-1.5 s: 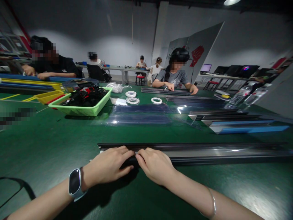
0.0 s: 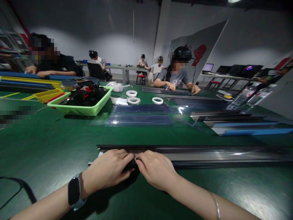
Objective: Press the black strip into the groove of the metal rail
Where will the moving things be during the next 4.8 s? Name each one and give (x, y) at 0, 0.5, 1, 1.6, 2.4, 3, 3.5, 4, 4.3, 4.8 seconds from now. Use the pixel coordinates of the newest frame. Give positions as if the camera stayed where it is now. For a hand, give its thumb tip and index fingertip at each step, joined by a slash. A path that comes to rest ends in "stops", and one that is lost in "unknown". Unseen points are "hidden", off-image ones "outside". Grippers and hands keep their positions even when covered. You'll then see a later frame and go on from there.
left hand: (132, 168)/(132, 164) (128, 167)/(131, 163) (129, 168)/(131, 164) (128, 168)/(131, 164) (130, 167)/(132, 164) (132, 169)/(134, 162) (132, 169)/(134, 163) (132, 169)/(136, 160) stops

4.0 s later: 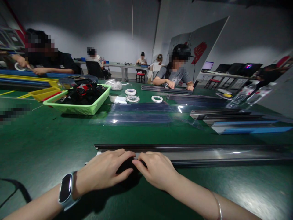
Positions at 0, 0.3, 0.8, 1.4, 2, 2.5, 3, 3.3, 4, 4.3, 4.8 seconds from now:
left hand: (130, 169)/(135, 160) (131, 169)/(134, 160) (131, 169)/(135, 159) (131, 170)/(134, 160) (131, 169)/(133, 162) (131, 169)/(130, 164) (133, 168)/(129, 165) (133, 165)/(131, 164) (133, 165)/(131, 163) (131, 165)/(130, 161) (131, 166)/(131, 161)

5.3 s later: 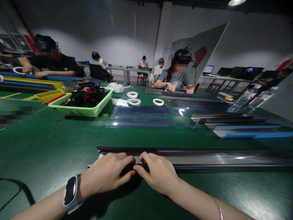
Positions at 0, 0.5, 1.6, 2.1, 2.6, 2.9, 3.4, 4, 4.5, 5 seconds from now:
left hand: (133, 172)/(134, 166) (133, 172)/(134, 167) (133, 172)/(134, 167) (130, 172)/(134, 167) (129, 173)/(135, 165) (130, 173)/(135, 165) (128, 173)/(136, 162) stops
right hand: (136, 166)/(141, 162) (136, 166)/(140, 160) (136, 166)/(141, 160) (136, 166)/(142, 163) (134, 169)/(141, 163) (135, 168)/(142, 163) (134, 169)/(142, 161) (133, 175)/(140, 160) (134, 176)/(139, 161) (135, 175)/(138, 162)

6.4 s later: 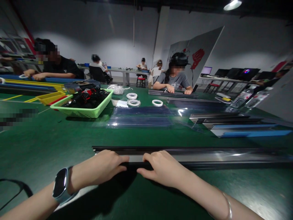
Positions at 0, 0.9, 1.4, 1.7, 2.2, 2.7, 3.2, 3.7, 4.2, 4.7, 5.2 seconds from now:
left hand: (127, 168)/(130, 164) (134, 168)/(135, 165) (135, 170)/(137, 163) (134, 170)/(137, 161) (134, 170)/(137, 162) (133, 170)/(137, 160) (133, 170)/(139, 158) (133, 170)/(140, 158) (134, 170)/(140, 158) (134, 169)/(140, 159) (134, 169)/(139, 160)
right hand: (138, 170)/(144, 164) (139, 169)/(141, 163) (138, 169)/(139, 161) (139, 162)/(140, 162) (140, 160)/(141, 161) (139, 161)/(140, 162) stops

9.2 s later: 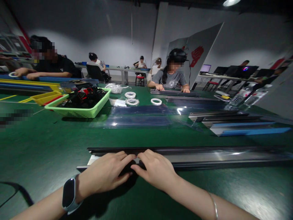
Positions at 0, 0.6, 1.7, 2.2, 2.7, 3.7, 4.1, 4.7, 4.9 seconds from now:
long metal rail with black edge strips: (183, 158) (183, 158) (183, 157) (183, 157) (183, 157) (176, 160) stops
left hand: (129, 172)/(137, 161) (131, 172)/(137, 161) (132, 173)/(137, 163) (131, 173)/(138, 161) (128, 169)/(133, 168) (126, 174)/(127, 173) (126, 173)/(126, 172) (126, 173)/(122, 174) (126, 174)/(122, 174)
right hand: (134, 166)/(139, 161) (133, 169)/(139, 163) (134, 168)/(139, 164) (134, 165)/(141, 165) (134, 167)/(143, 166) (136, 176)/(143, 167) (136, 176)/(145, 167) (136, 177)/(146, 167) (136, 177)/(147, 168)

